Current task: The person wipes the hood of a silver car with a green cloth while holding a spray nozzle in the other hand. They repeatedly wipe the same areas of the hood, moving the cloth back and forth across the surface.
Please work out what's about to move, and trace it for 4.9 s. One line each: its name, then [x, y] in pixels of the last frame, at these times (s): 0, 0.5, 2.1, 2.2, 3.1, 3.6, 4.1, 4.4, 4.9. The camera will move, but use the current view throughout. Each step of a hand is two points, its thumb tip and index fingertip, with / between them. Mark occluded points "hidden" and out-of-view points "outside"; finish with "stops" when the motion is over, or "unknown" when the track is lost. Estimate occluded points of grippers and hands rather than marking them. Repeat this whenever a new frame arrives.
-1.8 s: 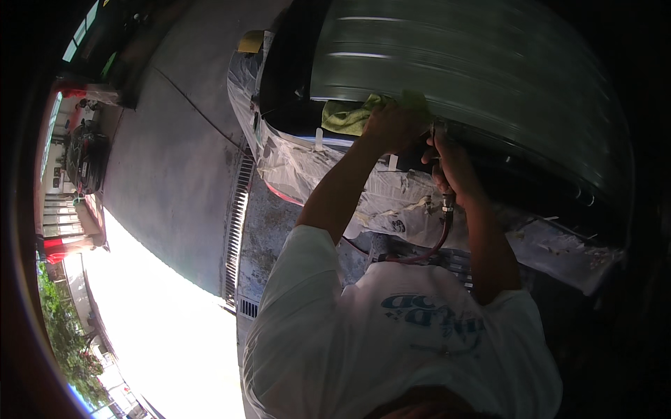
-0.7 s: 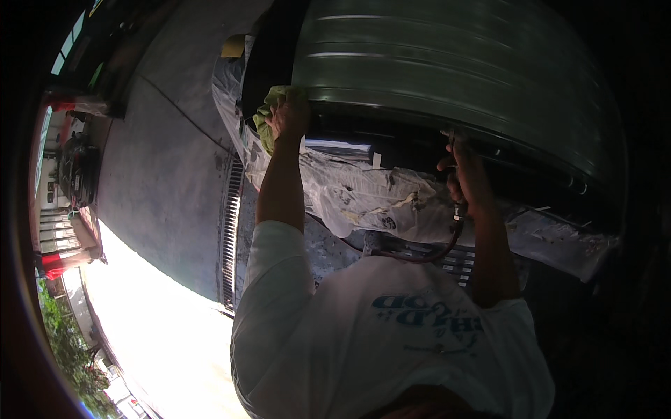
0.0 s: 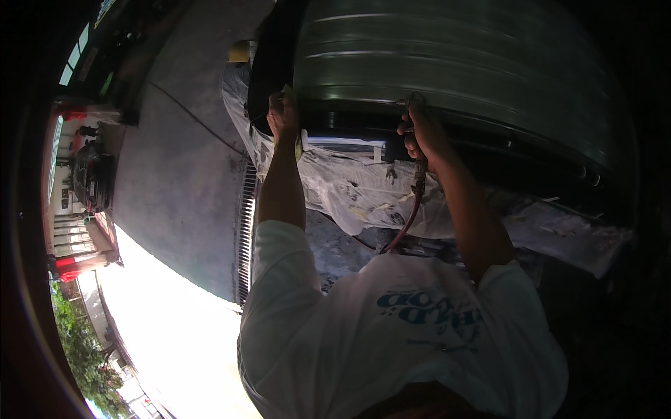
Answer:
green cloth: [289, 105] [292, 99] [477, 144] [481, 147] [508, 122] [561, 134] [510, 138] [521, 132] [532, 147]
metal spray nozzle with red hose: [414, 113] [413, 116] [553, 193] [553, 193] [505, 143] [552, 197] [559, 172] [533, 167] [571, 175]
left hand: [298, 98]/[290, 94] [308, 102]/[296, 89] [451, 82]/[444, 85] [460, 89]/[450, 88] [490, 129]/[485, 113] [551, 138]/[549, 122] [504, 114]/[499, 99] [510, 116]/[503, 101] [524, 155]/[515, 134]
right hand: [412, 99]/[403, 119] [410, 116]/[409, 136] [553, 190]/[539, 189] [551, 188]/[537, 188] [501, 160]/[512, 157] [549, 203]/[550, 207] [557, 177]/[554, 180] [536, 174]/[533, 174] [568, 174]/[561, 178]

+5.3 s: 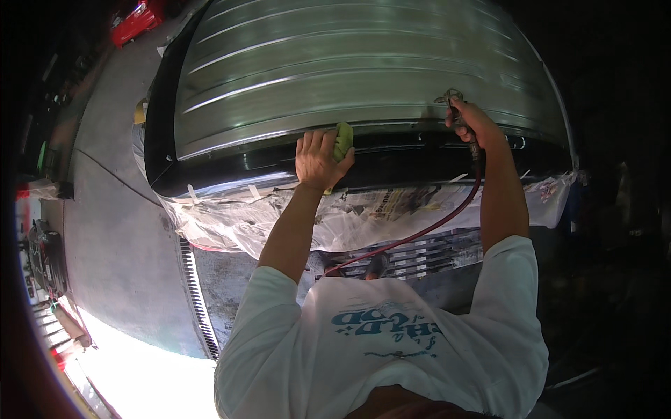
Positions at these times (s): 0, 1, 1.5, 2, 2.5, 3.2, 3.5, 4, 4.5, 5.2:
green cloth: [342, 142] [336, 141] [304, 184] [344, 147] [342, 138] [339, 158] [339, 158] [339, 158] [339, 158] [409, 126]
metal spray nozzle with red hose: [454, 105] [368, 84] [226, 108] [322, 93] [511, 114] [494, 118] [504, 128] [450, 123] [417, 111] [450, 101]
left hand: [349, 152]/[336, 133] [356, 154]/[343, 134] [360, 151]/[351, 131] [354, 154]/[342, 135] [332, 141]/[315, 132] [382, 119]/[350, 95] [456, 133]/[431, 105] [410, 146]/[386, 126] [414, 146]/[402, 123] [394, 130]/[384, 102]
right hand: [452, 96]/[449, 113] [362, 78]/[373, 99] [216, 111]/[232, 123] [316, 101]/[332, 97] [507, 112]/[504, 120] [494, 115]/[488, 132] [502, 126]/[495, 141] [447, 118]/[448, 138] [410, 113]/[425, 135] [444, 103]/[458, 126]

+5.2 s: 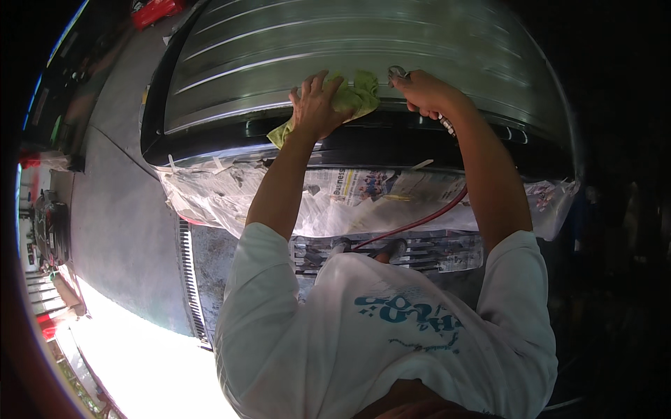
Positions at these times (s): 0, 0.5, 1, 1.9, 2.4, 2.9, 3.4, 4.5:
green cloth: [344, 101] [361, 116] [298, 103] [380, 113] [440, 117] [479, 119] [537, 135] [526, 118]
metal spray nozzle with red hose: [399, 78] [424, 83] [389, 90] [480, 104] [486, 102] [497, 131] [553, 191] [518, 137]
left hand: [349, 111]/[340, 84] [416, 120]/[407, 101] [309, 109]/[294, 98] [422, 111]/[411, 100] [464, 115]/[453, 105] [472, 122]/[464, 107] [533, 134]/[524, 123] [500, 132]/[502, 119]
right hand: [392, 80]/[410, 103] [419, 84]/[433, 110] [385, 86]/[396, 108] [473, 103]/[474, 120] [480, 108]/[485, 118] [499, 140]/[498, 144] [553, 192]/[543, 196] [514, 144]/[517, 151]

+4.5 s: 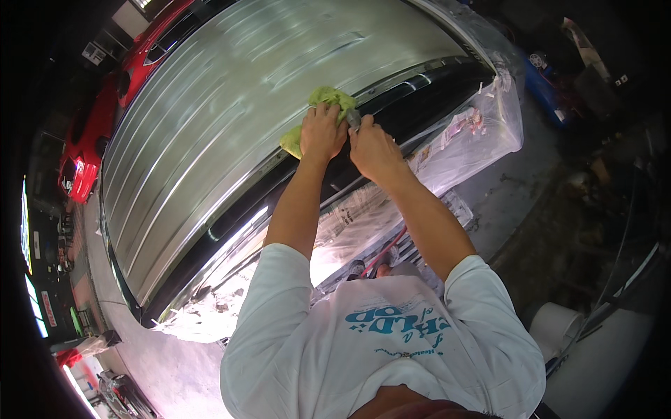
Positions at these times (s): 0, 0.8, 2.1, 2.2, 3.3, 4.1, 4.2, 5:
green cloth: [319, 111] [372, 95] [372, 95] [372, 95] [339, 109] [385, 82] [391, 78] [450, 55]
metal spray nozzle with red hose: [353, 120] [395, 114] [420, 116] [419, 117] [399, 88] [435, 94] [441, 93] [476, 87]
left hand: [346, 123]/[338, 108] [361, 97]/[358, 96] [349, 98]/[346, 98] [351, 97]/[349, 96] [348, 123]/[327, 112] [399, 90]/[388, 84] [405, 87]/[393, 81] [454, 61]/[446, 59]
right hand: [351, 134]/[367, 133] [396, 123]/[404, 127] [422, 122]/[425, 128] [420, 122]/[422, 126] [398, 93]/[404, 107] [434, 95]/[437, 102] [442, 94]/[443, 102] [477, 87]/[475, 91]

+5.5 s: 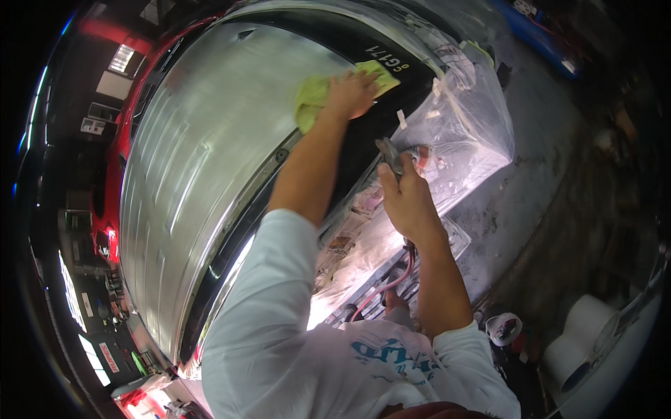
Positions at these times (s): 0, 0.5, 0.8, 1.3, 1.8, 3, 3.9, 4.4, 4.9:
green cloth: [327, 94] [334, 111] [270, 166] [222, 228] [203, 267] [198, 310] [200, 296] [196, 309] [195, 310]
metal spray nozzle with red hose: [390, 156] [399, 150] [333, 163] [252, 220] [192, 269] [194, 276] [187, 271] [192, 260] [203, 262]
left hand: [375, 92]/[372, 76] [385, 113]/[380, 100] [323, 152]/[310, 141] [257, 208]/[246, 202] [232, 253]/[223, 245] [202, 285]/[199, 278] [210, 275]/[208, 267] [195, 284]/[192, 276] [194, 285]/[192, 278]
right hand: [386, 165]/[393, 160] [385, 162]/[388, 156] [316, 176]/[331, 172] [243, 236]/[265, 227] [188, 274]/[206, 277] [193, 280]/[208, 285] [189, 274]/[201, 277] [197, 273]/[207, 260] [208, 271]/[214, 259]

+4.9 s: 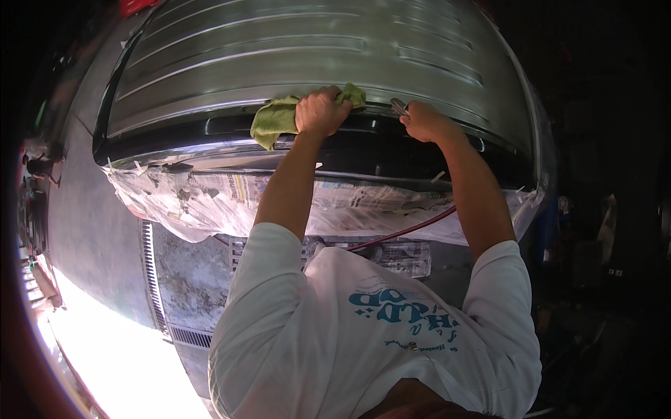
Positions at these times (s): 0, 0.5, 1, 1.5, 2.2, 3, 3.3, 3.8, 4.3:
green cloth: [289, 116] [292, 112] [380, 116] [403, 120] [472, 138] [430, 131] [382, 125] [220, 118] [279, 124]
metal spray nozzle with red hose: [401, 109] [371, 113] [470, 132] [455, 133] [525, 177] [510, 144] [465, 139] [399, 127] [335, 115]
left hand: [348, 102]/[338, 93] [348, 112]/[345, 101] [433, 127]/[428, 120] [437, 138]/[438, 120] [508, 152]/[503, 141] [472, 148]/[465, 130] [429, 140]/[425, 117] [253, 113]/[241, 98] [340, 119]/[327, 102]
right hand: [402, 120]/[412, 121] [374, 129]/[388, 125] [464, 144]/[470, 145] [459, 140]/[458, 146] [523, 176]/[517, 182] [510, 139]/[497, 153] [467, 130]/[454, 147] [394, 118]/[390, 141] [326, 114]/[335, 136]

